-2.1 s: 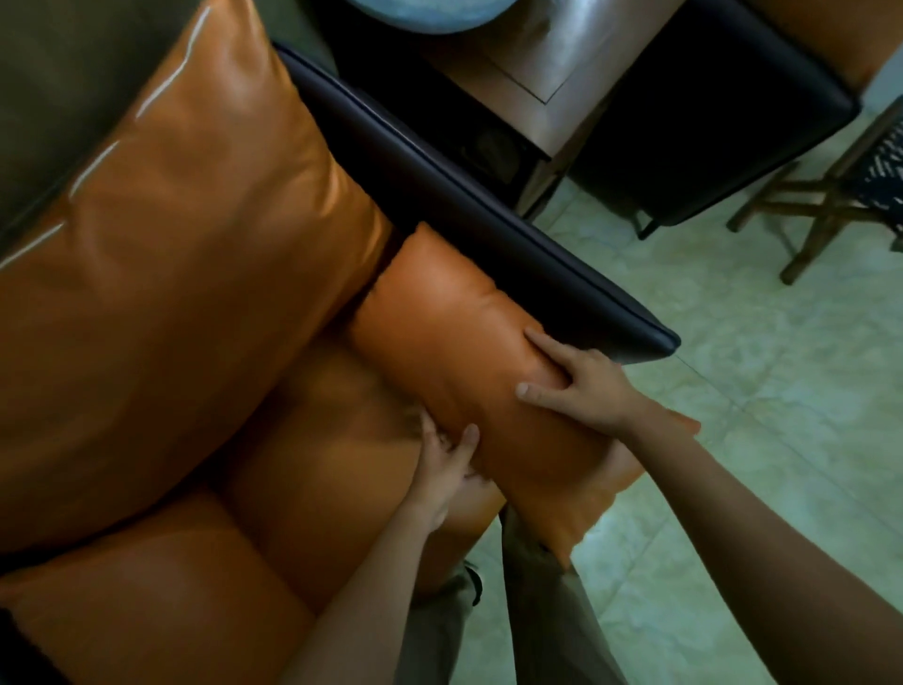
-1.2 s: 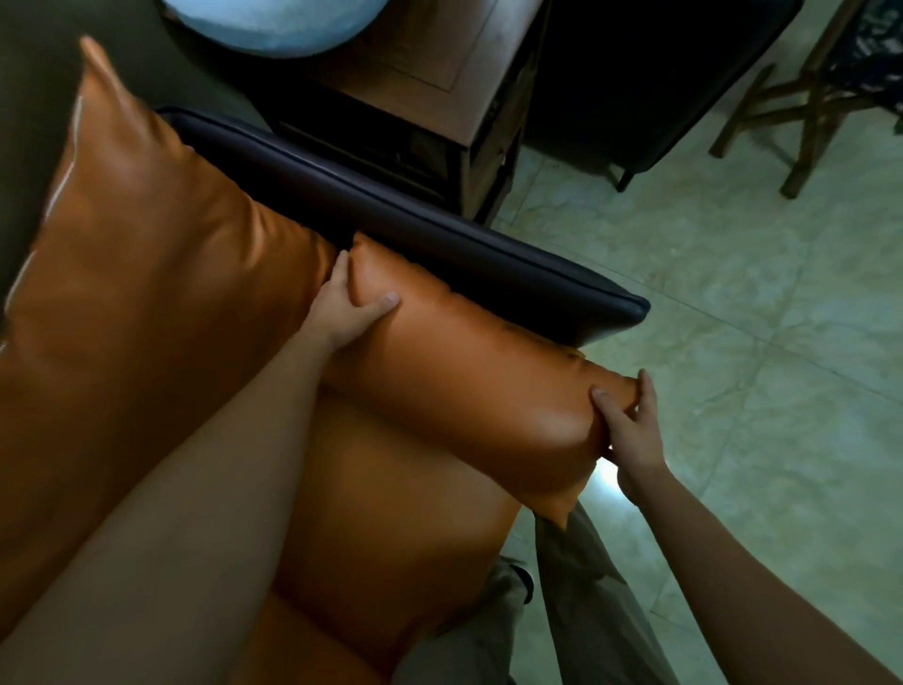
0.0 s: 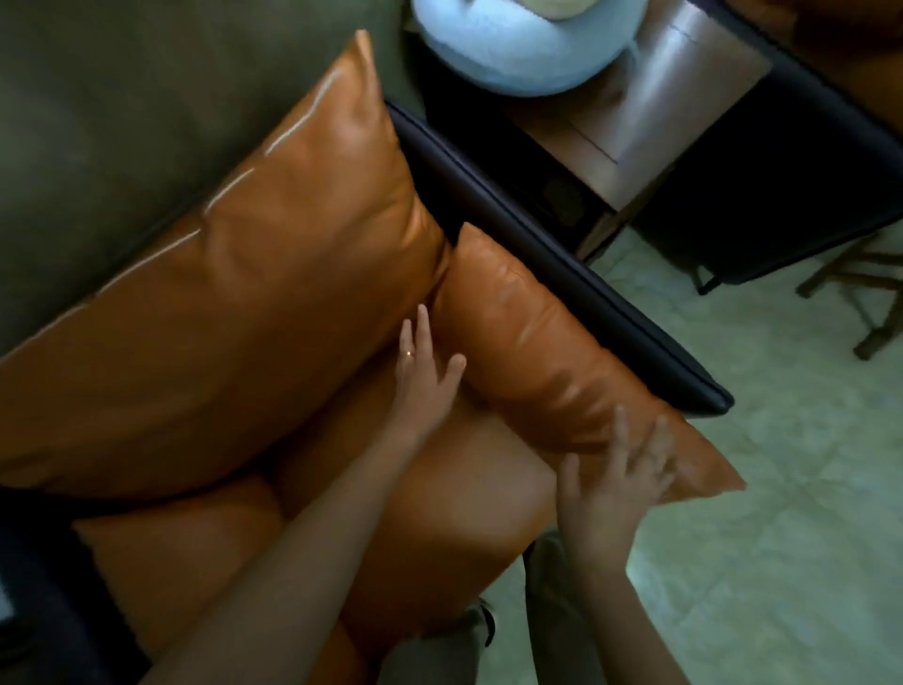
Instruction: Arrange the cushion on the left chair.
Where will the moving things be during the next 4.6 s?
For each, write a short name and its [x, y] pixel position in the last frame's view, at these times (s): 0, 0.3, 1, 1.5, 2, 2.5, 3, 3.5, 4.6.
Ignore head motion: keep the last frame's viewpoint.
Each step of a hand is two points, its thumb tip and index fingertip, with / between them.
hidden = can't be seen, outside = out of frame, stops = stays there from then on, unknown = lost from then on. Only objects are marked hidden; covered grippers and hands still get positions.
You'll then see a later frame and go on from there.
small orange leather cushion: [176, 558] [176, 558] [176, 558] [176, 558] [176, 558] [239, 630] [248, 614] [259, 600] [244, 566]
left hand: [463, 356]/[423, 306] [294, 394]/[243, 352] [265, 421]/[181, 406] [280, 440]/[252, 408] [307, 559]/[265, 523] outside outside outside [221, 657]/outside
right hand: [574, 456]/[620, 409] [355, 376]/[349, 325] [334, 322]/[347, 272] [362, 338]/[343, 309] [363, 487]/[332, 441] [172, 678]/[137, 677] outside [129, 596]/[110, 573] [134, 607]/[105, 579]

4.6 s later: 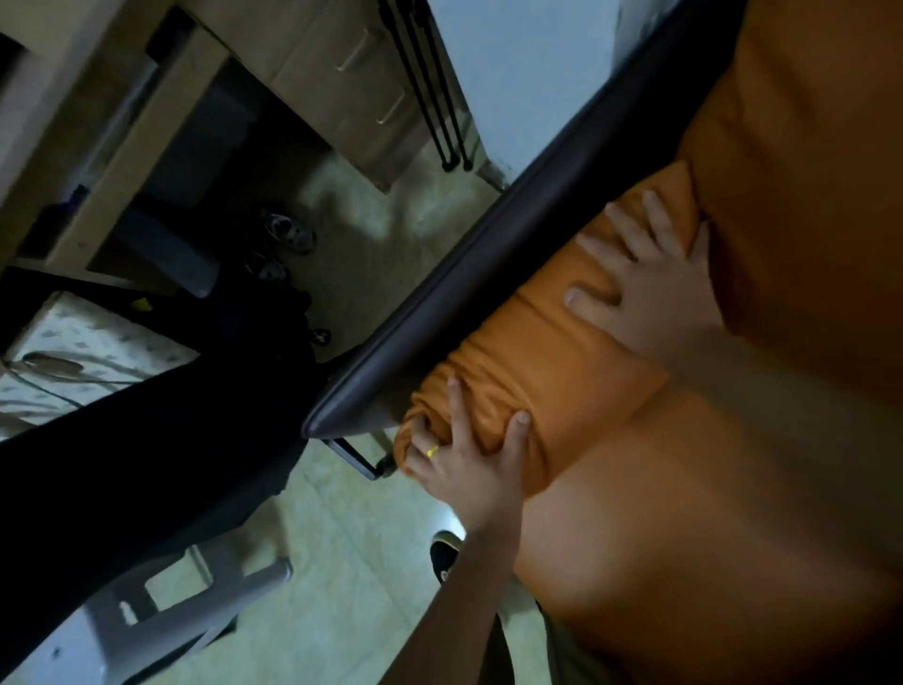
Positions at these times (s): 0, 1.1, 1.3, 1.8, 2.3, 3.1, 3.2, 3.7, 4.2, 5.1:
small orange leather cushion: [557, 339] [509, 337] [517, 320] stops
left hand: [526, 414]/[453, 379] [450, 430]/[428, 390] [592, 439]/[604, 387] [803, 554]/[819, 539] outside outside outside outside outside outside
right hand: [569, 294]/[583, 237] [665, 364]/[678, 301] [742, 413]/[765, 354] outside outside outside outside outside outside outside

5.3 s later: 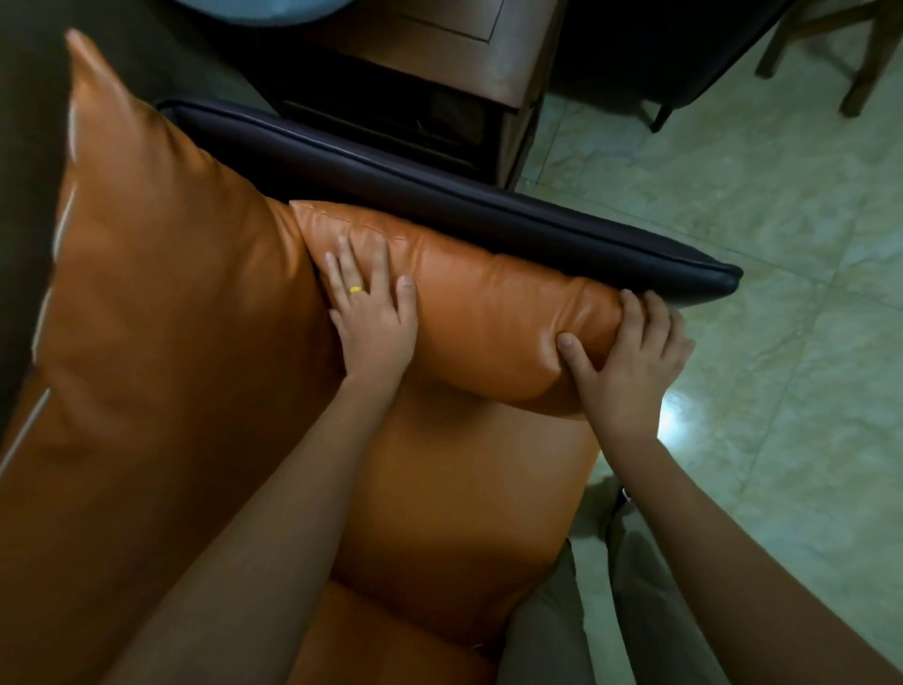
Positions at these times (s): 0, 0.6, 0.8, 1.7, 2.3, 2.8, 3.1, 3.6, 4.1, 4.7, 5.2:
small orange leather cushion: [466, 308] [495, 303] stops
left hand: [404, 280]/[377, 240] [456, 506]/[414, 481] [502, 572]/[456, 556] outside [511, 640]/outside [511, 642]/outside [510, 659]/outside [503, 681]/outside [558, 629]/[521, 658] [527, 593]/[494, 595] [522, 594]/[491, 588]
right hand: [568, 334]/[630, 297] [519, 498]/[507, 436] [565, 518]/[540, 460] outside/[593, 663] [531, 626]/[499, 640] [533, 623]/[498, 639] [532, 624]/[497, 641] [524, 625]/[490, 639] [546, 571]/[517, 555] [543, 547]/[522, 536] [541, 546]/[521, 537]

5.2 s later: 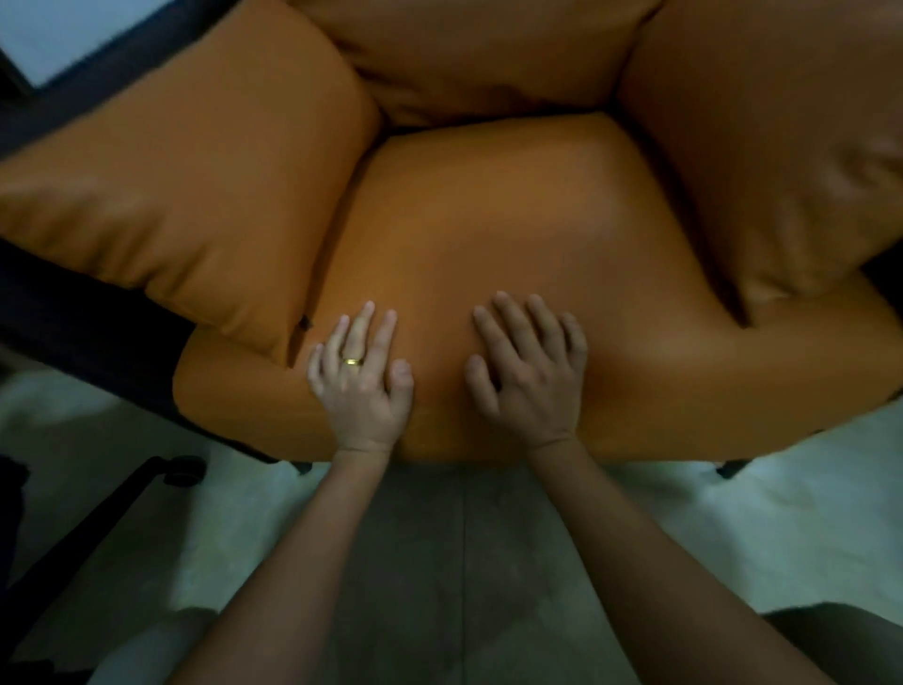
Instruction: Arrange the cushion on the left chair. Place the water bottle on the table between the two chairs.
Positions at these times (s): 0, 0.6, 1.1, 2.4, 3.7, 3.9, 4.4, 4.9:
left hand: [399, 350]/[392, 316] [559, 345]/[540, 291] [555, 346]/[542, 301] [658, 378]/[675, 308] unknown
right hand: [482, 349]/[489, 305] [687, 334]/[776, 318] [684, 338]/[764, 312] [807, 345]/[888, 332] unknown

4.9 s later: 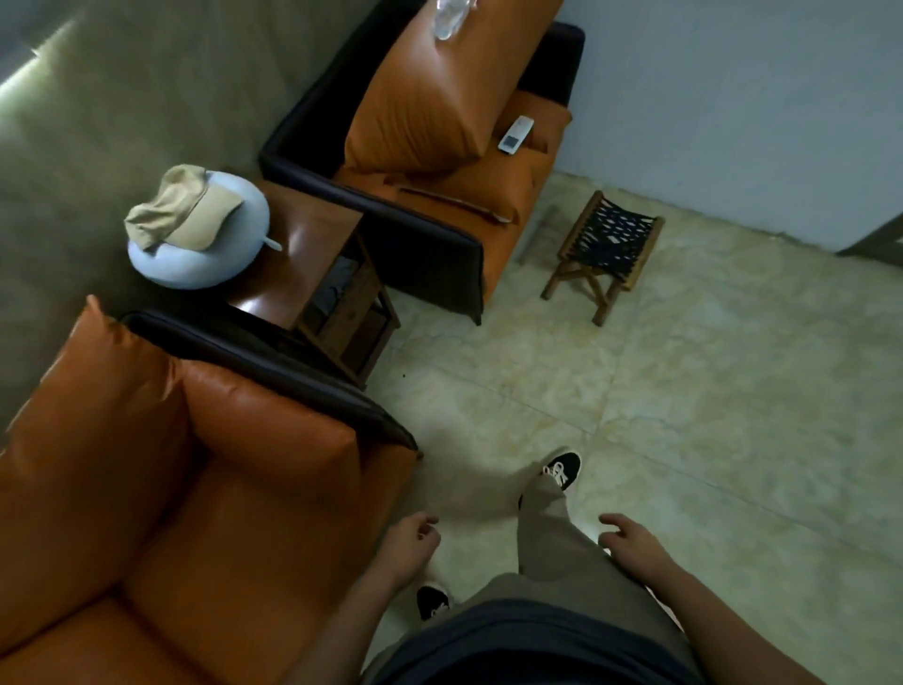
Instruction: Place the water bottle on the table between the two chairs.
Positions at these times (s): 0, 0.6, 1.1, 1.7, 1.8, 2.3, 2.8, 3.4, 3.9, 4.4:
clear plastic water bottle: [453, 14] [453, 14] [453, 14] [453, 14] [453, 14] [453, 10] [467, 11] [437, 22] [388, 88] [287, 147]
left hand: [436, 529]/[438, 518] [444, 359]/[441, 353] [437, 203]/[433, 203] [432, 11]/[425, 13] [433, 17]/[422, 19] [461, 60]/[436, 46] [451, 88]/[424, 85] [432, 92]/[414, 91] [379, 160]/[358, 155] [293, 126]/[256, 133]
right hand: [605, 540]/[599, 524] [628, 294]/[621, 293] [587, 177]/[582, 181] outside outside outside outside outside [362, 51]/[347, 42] [255, 123]/[226, 102]

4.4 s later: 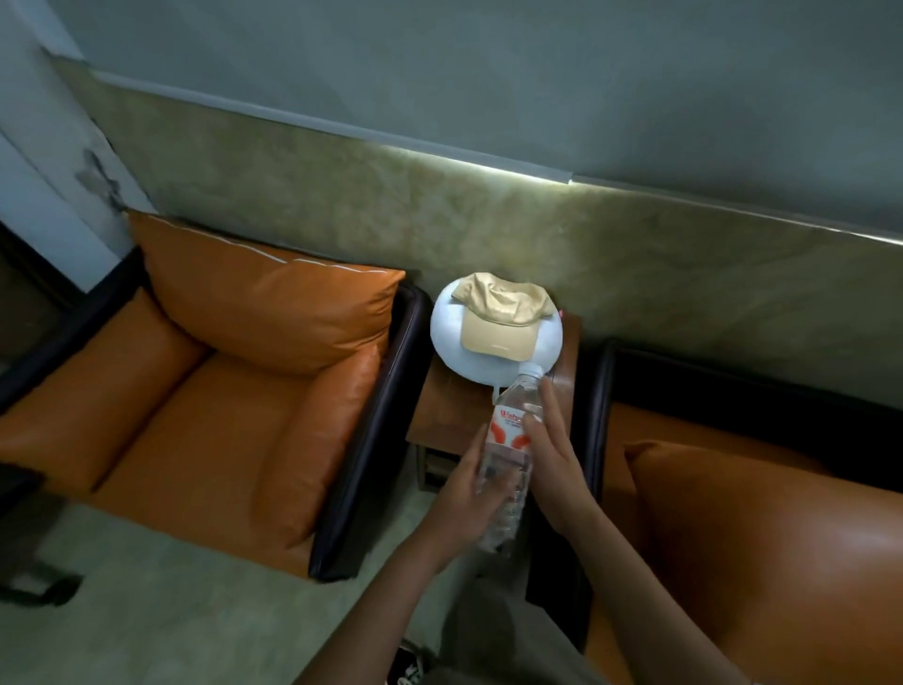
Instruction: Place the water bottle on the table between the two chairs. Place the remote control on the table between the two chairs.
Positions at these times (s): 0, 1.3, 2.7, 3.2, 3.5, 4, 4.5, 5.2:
clear plastic water bottle: [509, 455] [445, 381] [444, 372] stops
left hand: [521, 469]/[505, 422] [428, 373]/[440, 371] [422, 403]/[422, 385] [402, 486]/[412, 477] [421, 543]/[429, 538] outside/[530, 672] outside outside
right hand: [524, 413]/[541, 374] [446, 398]/[467, 374] [446, 408]/[459, 397] [481, 506]/[484, 491] [516, 620]/[516, 605] outside outside outside

